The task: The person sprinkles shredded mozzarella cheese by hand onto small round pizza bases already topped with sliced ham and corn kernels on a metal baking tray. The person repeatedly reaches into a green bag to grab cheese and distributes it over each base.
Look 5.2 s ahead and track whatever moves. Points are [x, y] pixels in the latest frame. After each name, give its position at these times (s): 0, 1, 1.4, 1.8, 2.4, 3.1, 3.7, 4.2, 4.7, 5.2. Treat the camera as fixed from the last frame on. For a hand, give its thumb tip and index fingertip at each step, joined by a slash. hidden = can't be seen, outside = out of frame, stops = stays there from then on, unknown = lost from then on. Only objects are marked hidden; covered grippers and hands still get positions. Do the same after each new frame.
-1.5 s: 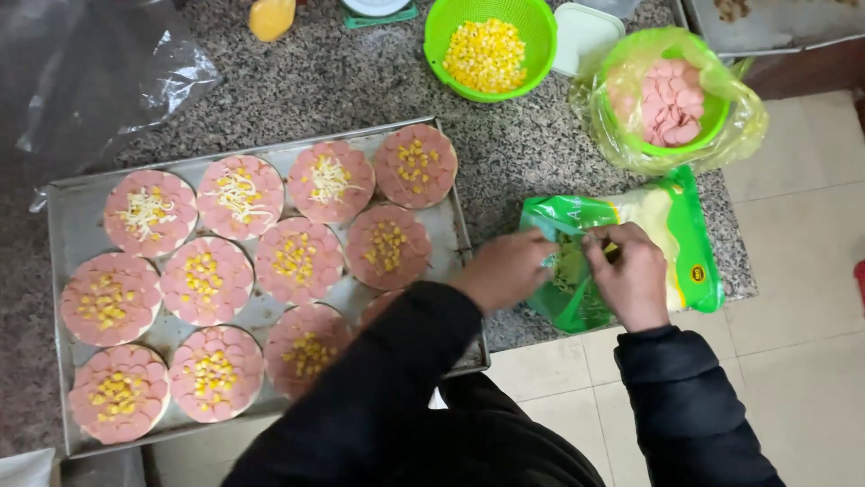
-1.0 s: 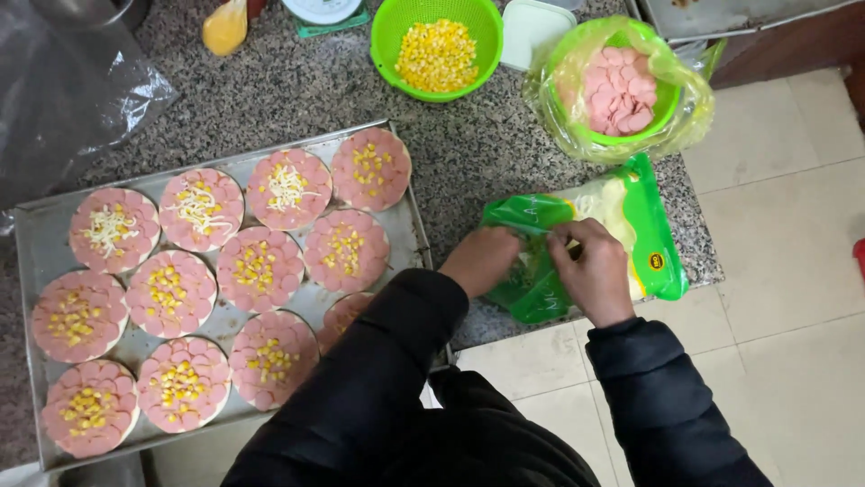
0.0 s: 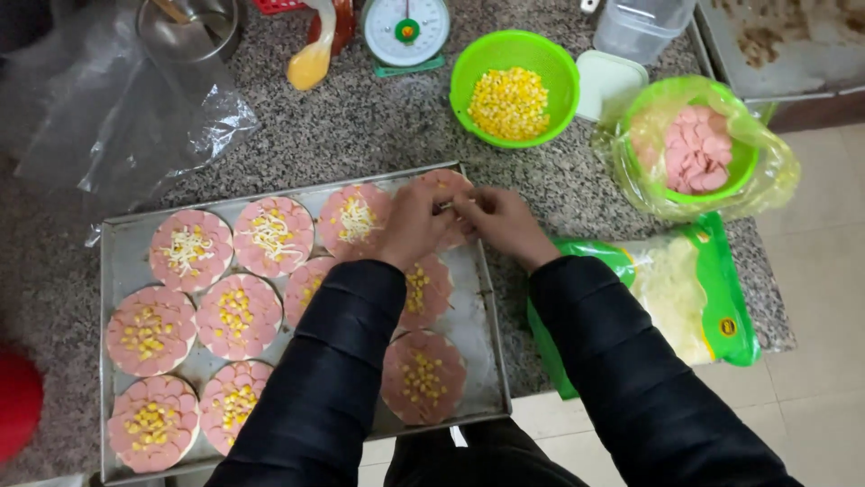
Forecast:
left hand: [465, 213]/[472, 198] [431, 191]/[439, 182] [423, 201]/[438, 185] [430, 220]/[440, 203] [412, 212]/[418, 202] [437, 235]/[433, 208] [225, 331]/[232, 316] [132, 324]/[136, 311] [107, 328]/[126, 317] [146, 316]/[156, 304]
right hand: [459, 194]/[462, 211] [463, 195]/[462, 192] [461, 197]/[460, 189] [465, 200]/[465, 194] [465, 201]/[464, 193] [449, 228]/[439, 225] [255, 314]/[252, 309] [158, 311]/[176, 304] [163, 303]/[168, 299] [240, 273]/[252, 268]

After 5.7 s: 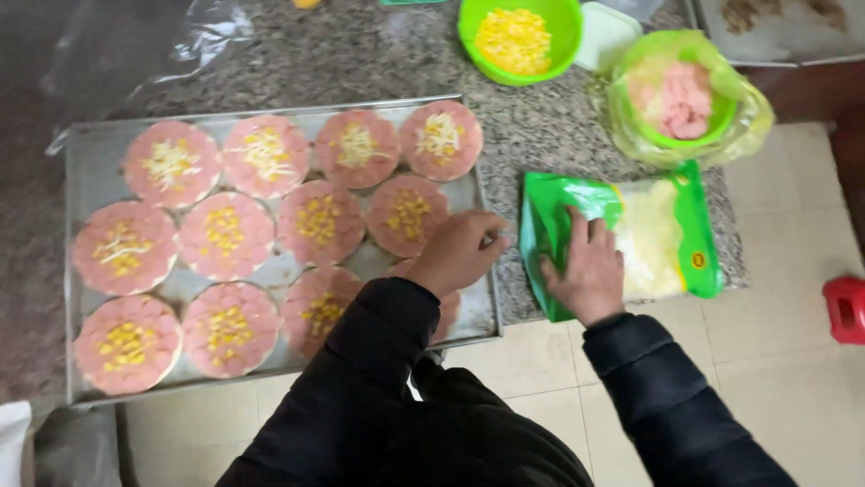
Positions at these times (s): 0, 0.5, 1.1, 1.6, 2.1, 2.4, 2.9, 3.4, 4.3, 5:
pinch of shredded cheese: hidden hidden hidden hidden [563, 235] [535, 213] [211, 214] [124, 246] stops
left hand: [501, 237]/[505, 227] [559, 255]/[560, 243] [570, 246]/[571, 247] [561, 250]/[559, 249] [567, 235]/[569, 228] [536, 216]/[538, 204] [228, 222]/[224, 204] [122, 249]/[132, 232] [94, 230]/[113, 215] [109, 234]/[121, 226]
right hand: [545, 261]/[576, 208] [621, 252]/[637, 214] [622, 243]/[634, 210] [603, 248]/[613, 219] [597, 246]/[601, 219] [564, 214]/[566, 201] [218, 197]/[220, 214] [139, 243]/[152, 238] [150, 239]/[153, 234] [127, 235]/[128, 225]

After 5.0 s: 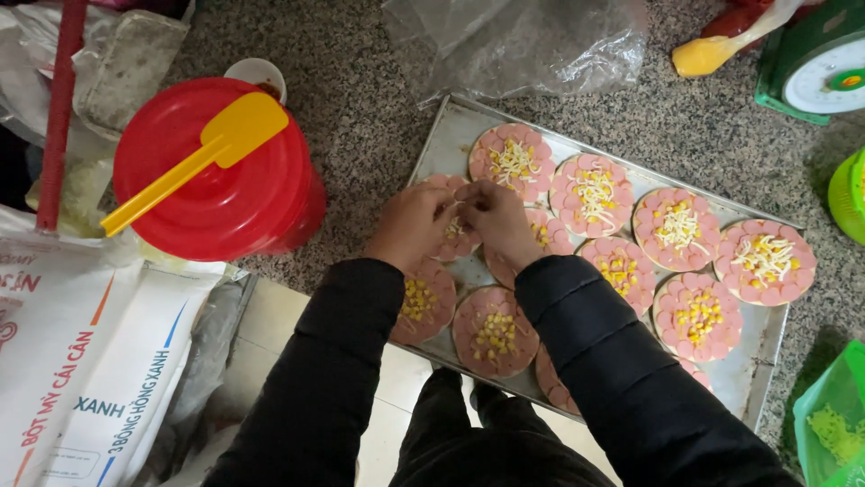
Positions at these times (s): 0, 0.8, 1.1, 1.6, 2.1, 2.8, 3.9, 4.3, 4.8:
green mozzarella bag: [838, 426] [838, 426] [838, 426] [838, 426] [838, 426] [838, 426] [854, 431] outside outside
pinch of shredded cheese: hidden hidden hidden hidden hidden hidden outside [846, 415] [701, 305]
left hand: [454, 205]/[455, 199] [428, 205]/[437, 202] [435, 198]/[451, 182] [510, 215]/[514, 215] [521, 230]/[526, 228] [765, 351]/[746, 353] outside [854, 422]/[846, 412] [725, 312]/[745, 310]
right hand: [457, 210]/[455, 198] [474, 203]/[471, 200] [473, 201]/[468, 198] [514, 220]/[514, 211] [554, 240]/[549, 231] [842, 429]/outside outside outside [720, 289]/[681, 288]

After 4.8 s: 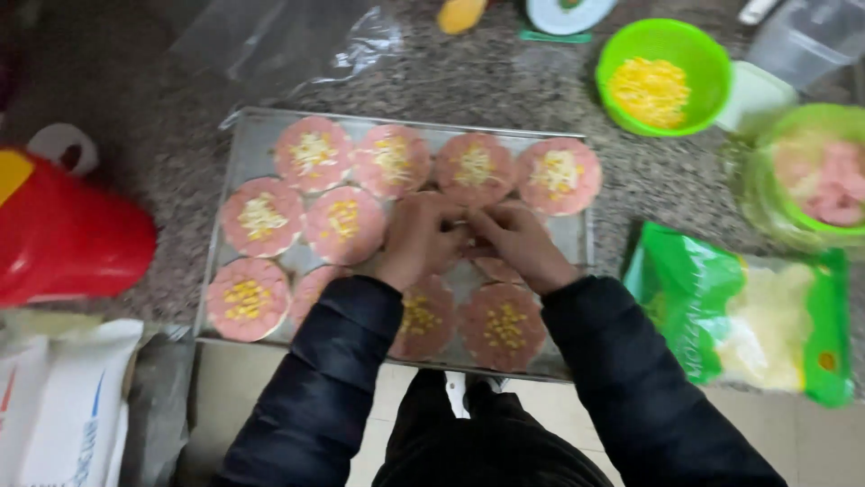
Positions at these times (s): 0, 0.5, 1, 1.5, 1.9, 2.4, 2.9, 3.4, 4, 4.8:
pinch of shredded cheese: [459, 225] [345, 220] stops
left hand: [481, 224]/[496, 217] [350, 218]/[360, 207] [336, 203]/[350, 195] [349, 231]/[353, 209] [346, 220]/[351, 212] [322, 210]/[339, 199] [333, 230]/[348, 213] [489, 244]/[505, 233] [600, 302]/[598, 309] [683, 313]/[687, 303]
right hand: [465, 204]/[459, 215] [345, 216]/[358, 216] [357, 205]/[357, 198] [355, 218]/[353, 210] [375, 215]/[375, 208] [372, 207]/[366, 203] [397, 197]/[393, 191] [647, 286]/[687, 262] [719, 319]/[734, 287] [735, 327]/[742, 326]

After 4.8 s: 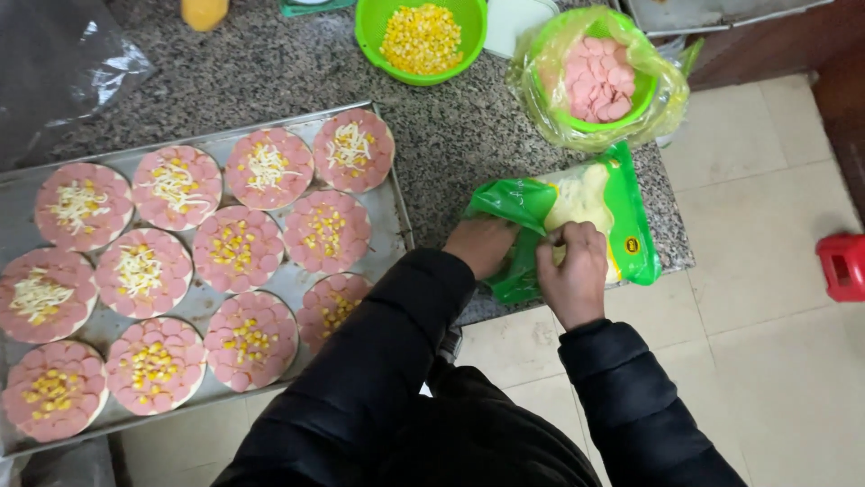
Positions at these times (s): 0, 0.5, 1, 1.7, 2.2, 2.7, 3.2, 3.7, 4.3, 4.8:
pinch of shredded cheese: hidden hidden hidden [491, 241] [292, 239] [239, 255] [227, 247] [239, 250] [222, 249] [231, 247]
left hand: [508, 246]/[512, 236] [497, 238]/[494, 243] [487, 244]/[482, 247] [488, 232]/[472, 254] [301, 241]/[308, 220] [253, 242]/[251, 229] [218, 229]/[232, 217] [232, 248]/[246, 232] [210, 234]/[228, 221] [226, 267]/[229, 245]
right hand: [549, 245]/[554, 241] [549, 248]/[557, 248] [526, 248]/[535, 247] [517, 240]/[526, 233] [294, 218]/[298, 217] [252, 244]/[257, 236] [242, 231]/[241, 226] [263, 247]/[257, 238] [241, 225]/[225, 221] [244, 226]/[233, 220]

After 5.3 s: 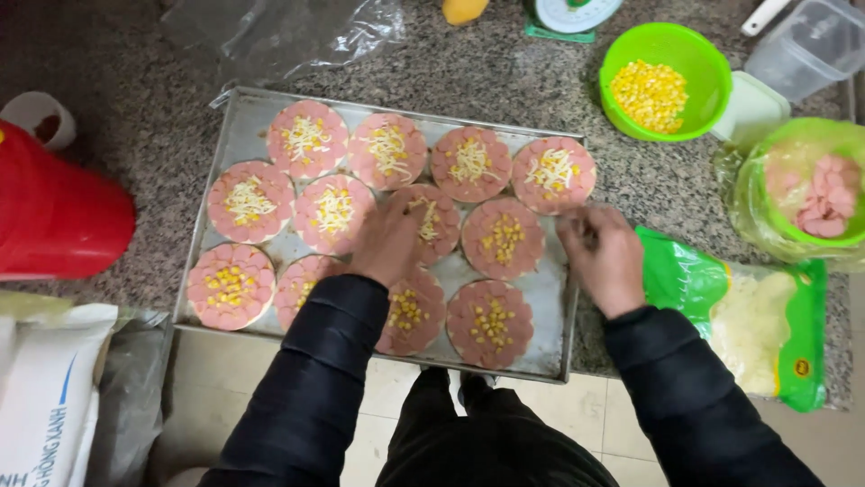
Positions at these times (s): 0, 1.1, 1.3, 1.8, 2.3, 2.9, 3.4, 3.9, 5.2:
green mozzarella bag: [723, 318] [731, 324] [740, 325] [742, 323] [735, 323] [728, 319] stops
pinch of shredded cheese: hidden hidden hidden hidden [637, 293] [508, 234] stops
left hand: [422, 247]/[428, 212] [640, 311]/[635, 315] [655, 315]/[644, 321] [657, 309]/[649, 317] [633, 290]/[636, 288] [516, 241]/[521, 229] [509, 219]/[515, 215] [494, 228]/[499, 221] [482, 272]/[490, 247]
right hand: [561, 230]/[568, 216] [723, 328]/[731, 295] [719, 333]/[725, 300] [710, 325]/[714, 293] [666, 294]/[680, 271] [515, 236]/[515, 232] [515, 230]/[514, 222] [527, 242]/[520, 233] [643, 312]/[671, 259]

